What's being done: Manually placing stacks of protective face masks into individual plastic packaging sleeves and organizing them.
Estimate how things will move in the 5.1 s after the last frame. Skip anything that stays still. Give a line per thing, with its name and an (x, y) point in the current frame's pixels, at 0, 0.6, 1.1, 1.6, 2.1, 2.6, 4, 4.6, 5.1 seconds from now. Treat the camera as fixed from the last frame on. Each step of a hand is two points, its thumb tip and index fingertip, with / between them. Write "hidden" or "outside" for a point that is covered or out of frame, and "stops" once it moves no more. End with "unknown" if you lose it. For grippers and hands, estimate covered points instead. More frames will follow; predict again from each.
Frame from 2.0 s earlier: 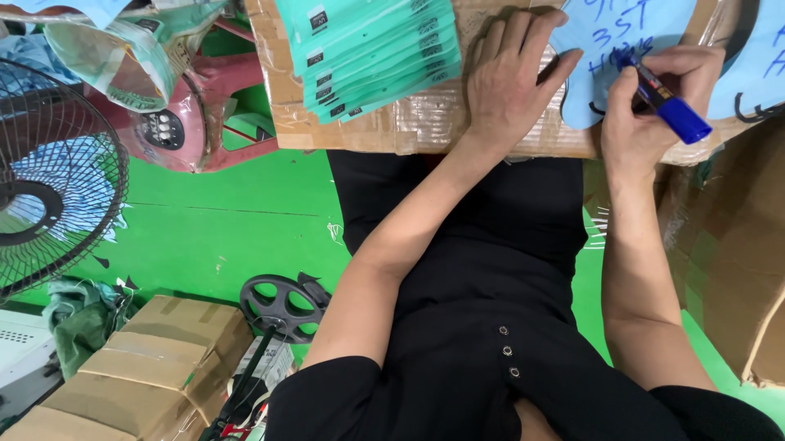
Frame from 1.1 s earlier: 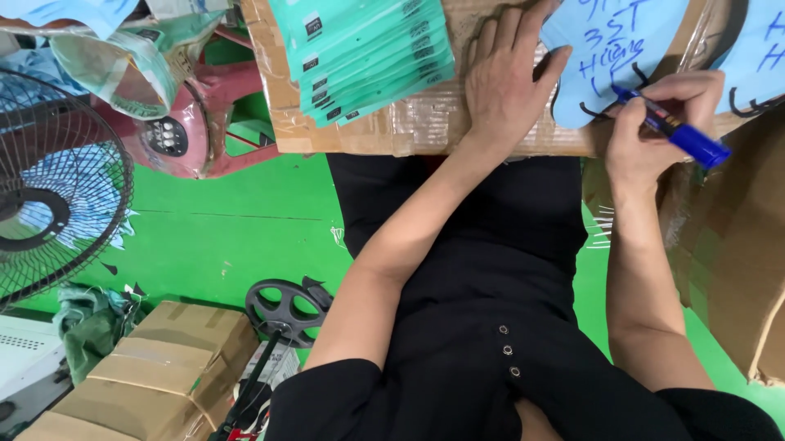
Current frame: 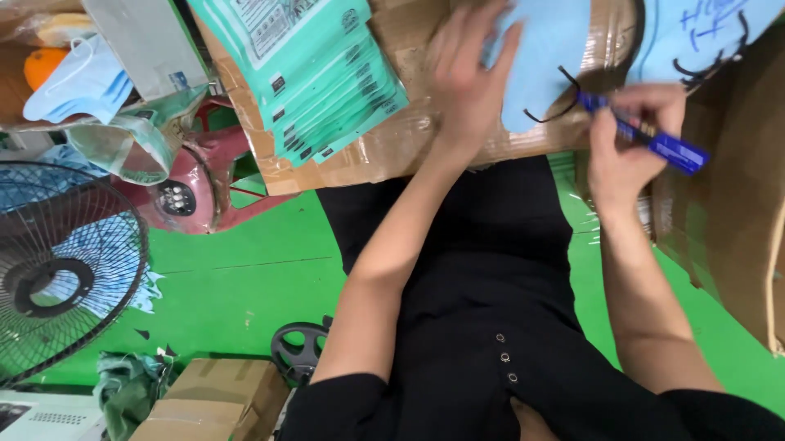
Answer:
blue marker pen: (643, 132) (565, 48) (586, 55) (591, 52) (586, 77) (594, 83) (591, 100) (595, 95) (604, 88)
blue mask with black ear loops: (546, 55) (510, 63) stops
left hand: (528, 32)/(511, 15) (507, 72)/(487, 49) (506, 70)/(487, 47) (512, 71)/(493, 48) (508, 68)/(489, 44) stops
right hand: (600, 107)/(619, 108) (532, 43)/(545, 35) (543, 36)/(559, 30) (560, 38)/(571, 31) (548, 62)/(562, 57) (556, 60)/(571, 60) (557, 86)/(567, 82) (565, 79)/(578, 76) (571, 71)/(587, 71)

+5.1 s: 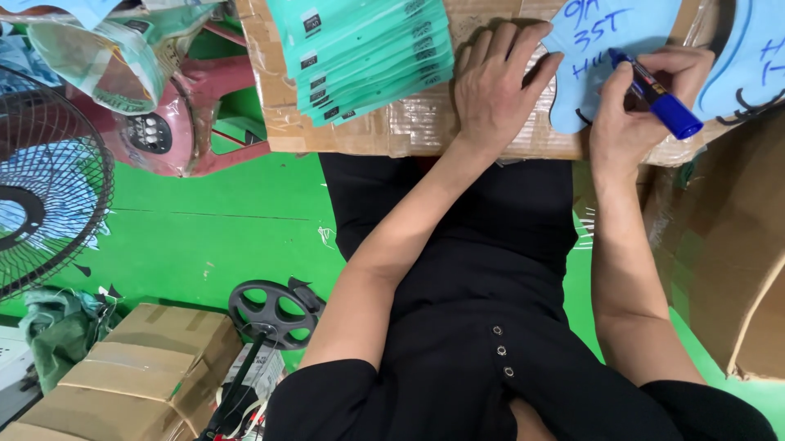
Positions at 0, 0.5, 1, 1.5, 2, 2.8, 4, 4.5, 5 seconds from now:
blue marker pen: (656, 94) (665, 89) (656, 105) (640, 97) (658, 115) (645, 118) (606, 161) (711, 174) hidden
blue marker cap: hidden hidden hidden hidden hidden hidden (552, 116) (681, 121) hidden
blue mask with black ear loops: (606, 43) (606, 43) (606, 43) (606, 43) (606, 43) (606, 43) (606, 43) (606, 43) (601, 19)
left hand: (559, 53)/(545, 25) (559, 54)/(544, 24) (559, 54)/(545, 25) (560, 54)/(545, 24) (560, 54)/(543, 24) (568, 64)/(540, 28) (541, 113)/(554, 95) (664, 120)/(696, 80) (590, 2)/outside
right hand: (624, 71)/(642, 74) (638, 60)/(657, 63) (629, 76)/(646, 78) (612, 71)/(631, 70) (619, 80)/(638, 85) (612, 94)/(631, 95) (589, 168)/(599, 140) (725, 183)/(738, 136) outside

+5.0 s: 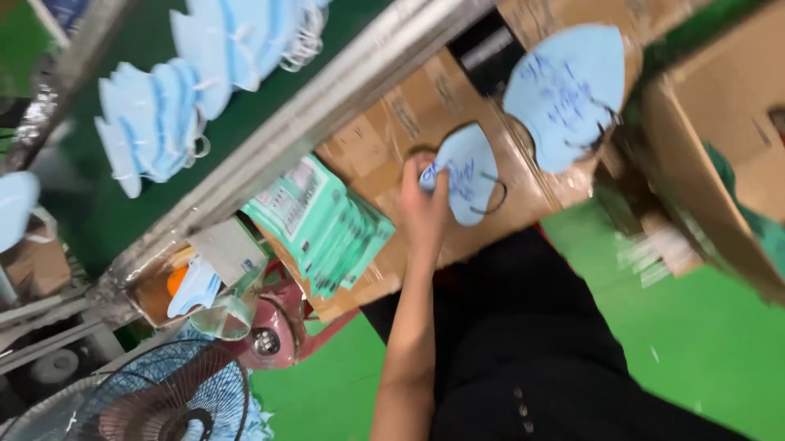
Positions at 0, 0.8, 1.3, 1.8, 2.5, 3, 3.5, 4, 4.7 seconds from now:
blue mask with black ear loops: (464, 172) (494, 131) hidden hidden hidden hidden hidden hidden hidden
stack of blue masks with handwriting: (564, 98) (517, 112) (522, 121) (586, 39) outside stops
stack of blue masks with white ear loops: outside outside outside outside outside (482, 77) (458, 167) (474, 154) (427, 143)
green plastic packaging sleeve: (294, 206) (294, 206) (294, 206) (294, 206) (294, 206) (294, 206) (294, 206) (294, 206) (297, 224)
left hand: (445, 173)/(431, 160) (505, 145)/(461, 101) (500, 149)/(449, 87) (345, 23)/outside outside (473, 110)/(473, 71) (475, 195)/(409, 149) (490, 178)/(408, 136) (336, 215)/(330, 212)
right hand: (711, 33)/(705, 25) (528, 126)/(514, 92) (510, 133)/(502, 112) outside unknown

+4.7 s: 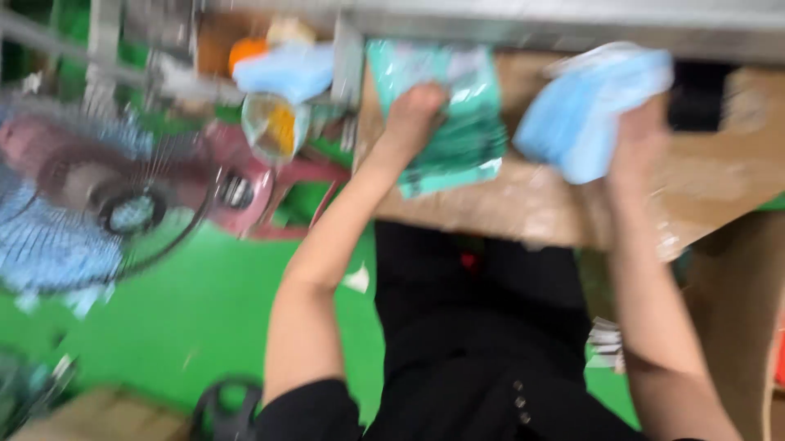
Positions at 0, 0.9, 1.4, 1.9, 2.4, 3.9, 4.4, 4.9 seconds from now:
stack of blue masks with white ear loops: (591, 113) (496, 124) (540, 117) (537, 85) (601, 114) hidden hidden hidden
green plastic packaging sleeve: (432, 86) (459, 43) (537, 23) (511, 56) (656, 92) hidden hidden hidden
stack of blue masks with white ear loops: outside outside outside outside hidden hidden (697, 152) (598, 161)
left hand: (438, 116)/(439, 108) (467, 111)/(471, 86) (457, 127)/(438, 96) (490, 122)/(484, 103) (583, 138)/(592, 93) unknown
right hand: (620, 106)/(638, 81) (509, 101)/(514, 89) (547, 105)/(573, 92) (551, 138)/(543, 116) (632, 154)/(663, 132) outside (643, 164)/(681, 116) (570, 188)/(649, 105)

